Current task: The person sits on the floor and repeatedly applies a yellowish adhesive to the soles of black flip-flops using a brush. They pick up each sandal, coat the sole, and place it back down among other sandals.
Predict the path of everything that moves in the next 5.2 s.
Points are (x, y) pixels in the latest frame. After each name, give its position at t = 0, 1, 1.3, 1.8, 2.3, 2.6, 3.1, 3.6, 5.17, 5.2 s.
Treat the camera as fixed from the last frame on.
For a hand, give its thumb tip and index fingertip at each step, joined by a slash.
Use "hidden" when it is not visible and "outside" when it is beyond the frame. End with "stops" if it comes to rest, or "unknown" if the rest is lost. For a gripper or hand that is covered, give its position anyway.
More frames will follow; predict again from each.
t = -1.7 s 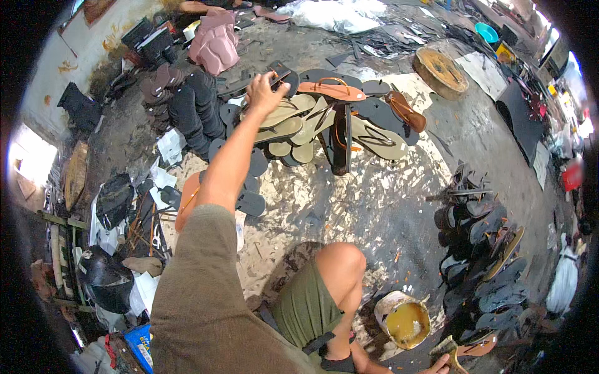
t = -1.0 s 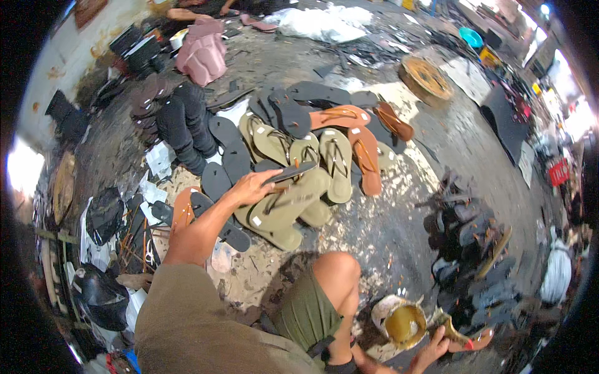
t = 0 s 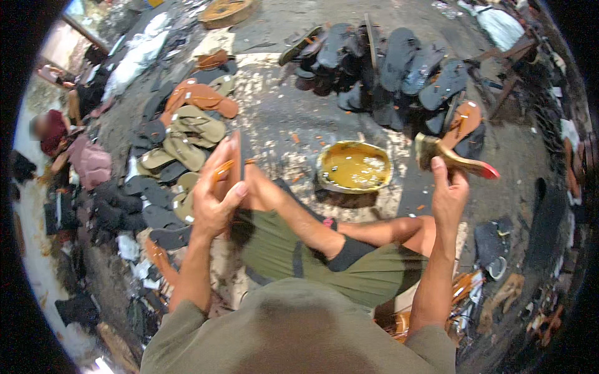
glue brush with red-tipped handle: (453, 159) (362, 150) (399, 153) (366, 176) (341, 146) (396, 206) (448, 186) (386, 157) (349, 147) (351, 147)
orange-brown flip-flop with black sole: (235, 178) (298, 223) (302, 240) (315, 158) (324, 169) (348, 133) hidden hidden (410, 60) (410, 60)
olive flip-flop with black sole: (205, 186) (205, 186) (205, 186) (205, 186) (205, 186) (205, 186) (205, 186) (196, 197) (294, 224) (297, 228)
left hand: (245, 186)/(230, 151) (258, 189)/(302, 184) (284, 236)/(299, 218) (292, 144)/(328, 137) (298, 148)/(335, 144) (339, 103)/(365, 111) (259, 92)/(268, 111) (183, 196)/(181, 191) (256, 195)/(305, 186) (258, 199)/(307, 190)
right hand: (429, 161)/(428, 159) (349, 164)/(354, 155) (377, 156)/(383, 150) (340, 186)/(349, 171) (330, 187)/(330, 162) (364, 221)/(369, 202) (436, 189)/(432, 196) (374, 164)/(380, 162) (329, 165)/(335, 153) (336, 163)/(343, 153)

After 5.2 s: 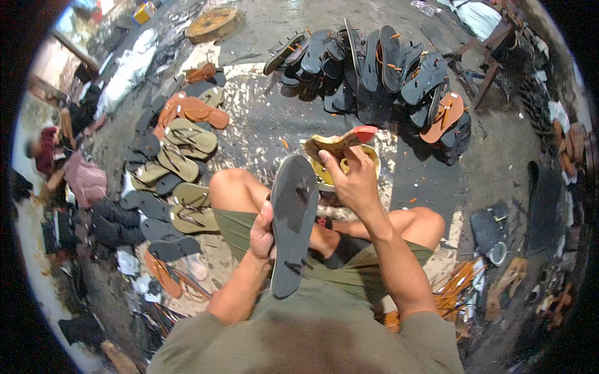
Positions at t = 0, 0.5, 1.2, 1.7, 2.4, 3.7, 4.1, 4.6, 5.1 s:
glue brush with red-tipped handle: (339, 142) (400, 141) (396, 151) (355, 144) (395, 191) (391, 140) (408, 136) (333, 158) (356, 149)
olive flip-flop with black sole: (293, 224) (267, 208) (268, 166) (302, 139) (355, 129) (408, 51) stops
olive flip-flop with black sole: (191, 136) (191, 136) (191, 136) (191, 136) (191, 136) (224, 190) (273, 191) (294, 194) (292, 236)
left hand: (253, 196)/(300, 186) (244, 212)/(279, 202) (246, 165)/(273, 154) (263, 136)/(295, 121) (337, 100)/(365, 108) (223, 191)/(208, 175) (244, 168)/(262, 158) (253, 171)/(300, 157) (262, 227)/(298, 225)
right hand: (326, 158)/(331, 148) (387, 153)/(392, 143) (384, 166)/(387, 156) (326, 166)/(332, 149) (362, 206)/(368, 186) (367, 153)/(373, 143) (383, 144)/(377, 142) (311, 171)/(316, 154) (355, 161)/(360, 154)

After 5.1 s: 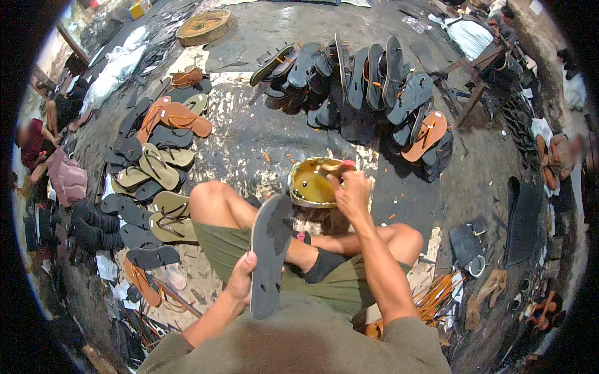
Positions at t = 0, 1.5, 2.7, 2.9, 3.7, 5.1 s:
glue brush with red-tipped handle: (335, 167) (415, 197) (388, 185) (415, 163) (362, 171) (397, 195)
olive flip-flop with black sole: (270, 254) (357, 69) stops
olive flip-flop with black sole: (159, 167) (159, 167) (211, 198) (205, 207) (280, 261) (269, 62)
left hand: (241, 246)/(276, 243) (318, 51)/(318, 63) (221, 210)/(199, 176) (210, 192)/(208, 170) (244, 243)/(289, 234) (259, 55)/(271, 64)
right hand: (333, 179)/(339, 172) (392, 197)/(401, 188) (382, 189)/(383, 182) (393, 165)/(387, 164) (343, 173)/(344, 171) (374, 201)/(381, 191)

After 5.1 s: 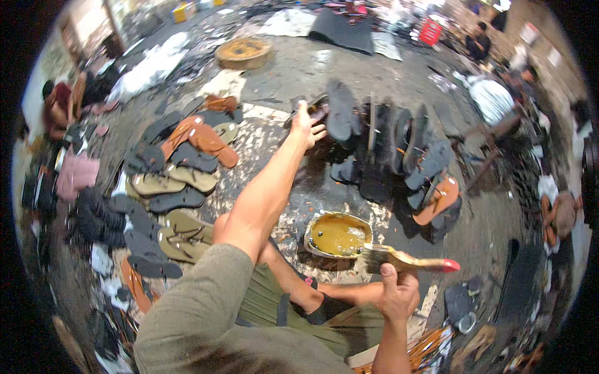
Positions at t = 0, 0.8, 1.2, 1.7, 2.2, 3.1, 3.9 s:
glue brush with red-tipped handle: (407, 262) (421, 236) (348, 230) (427, 238) (326, 240) (408, 243) (306, 274)
olive flip-flop with black sole: (155, 184) (159, 184) (180, 212) (229, 237) (298, 276) (290, 247) (316, 221)
left hand: (303, 103)/(311, 113) (160, 160)/(163, 166) (169, 198)/(169, 197) (237, 233)/(220, 209) (269, 251)/(295, 236) (264, 237)/(295, 237) (295, 213)/(330, 220)
right hand: (387, 265)/(394, 256) (412, 242)/(411, 248) (344, 238)/(348, 230) (405, 238)/(407, 236) (305, 253)/(313, 239) (386, 246)/(390, 242) (308, 271)/(308, 254)

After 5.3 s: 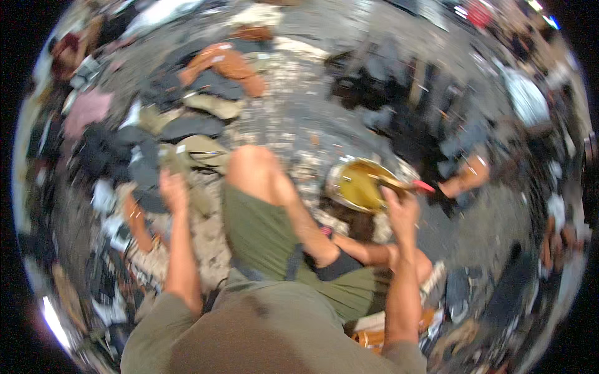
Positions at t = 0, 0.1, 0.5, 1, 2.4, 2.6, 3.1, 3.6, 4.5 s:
glue brush with red-tipped handle: (401, 184) (384, 179) (418, 208) (382, 168) (359, 223) (382, 165) (459, 209) (444, 197) (443, 198)
olive flip-flop with black sole: (190, 187) (178, 182) (240, 170) (327, 226) (360, 156) (363, 176) (367, 53) (380, 56) (403, 63)
olive flip-flop with black sole: (206, 153) (206, 153) (206, 153) (206, 153) (206, 153) (206, 153) (206, 153) (212, 150) (298, 193)
left hand: (179, 173)/(173, 168) (167, 167)/(164, 157) (254, 183)/(233, 141) (295, 185)/(336, 182) (327, 134)/(364, 145) (335, 144)/(369, 150) (349, 37)/(348, 44) (208, 153)/(188, 154) (286, 186)/(289, 159)
right hand: (388, 191)/(392, 189) (375, 187)/(384, 185) (412, 209)/(418, 205) (350, 183)/(362, 167) (337, 220)/(351, 206) (359, 183)/(365, 167) (434, 204)/(439, 198) (424, 191)/(420, 193) (421, 196)/(417, 188)

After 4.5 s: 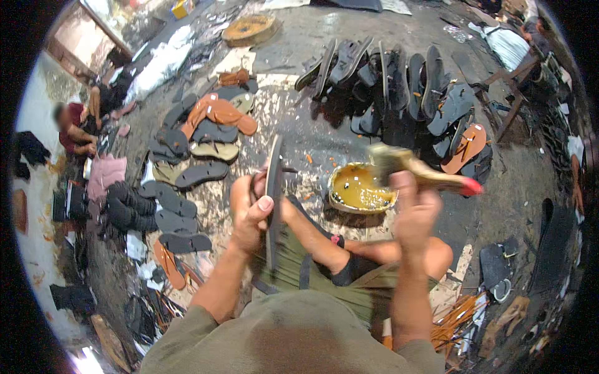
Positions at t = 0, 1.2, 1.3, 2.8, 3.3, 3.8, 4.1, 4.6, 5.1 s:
glue brush with red-tipped handle: (421, 171) (339, 222) (333, 230) (373, 179) (455, 180) (358, 173) (363, 165) (406, 189) (394, 190)
olive flip-flop with black sole: (273, 203) (298, 167) (302, 167) (373, 59) stops
olive flip-flop with black sole: (201, 174) (201, 174) (201, 174) (203, 171) (252, 192) (314, 229) (314, 242) (298, 212) (303, 182)
left hand: (265, 200)/(271, 180) (273, 162)/(315, 163) (271, 156)/(313, 159) (201, 175)/(195, 174) (262, 215)/(251, 172) (280, 199)/(325, 195) (282, 215)/(331, 217) (277, 208)/(306, 213) (279, 173)/(305, 174)
right hand: (395, 177)/(394, 171) (319, 222)/(322, 206) (314, 234)/(315, 218) (367, 187)/(373, 180) (437, 179)/(440, 172) (332, 184)/(338, 168) (350, 180)/(356, 169) (397, 198)/(406, 193) (399, 201)/(402, 192)

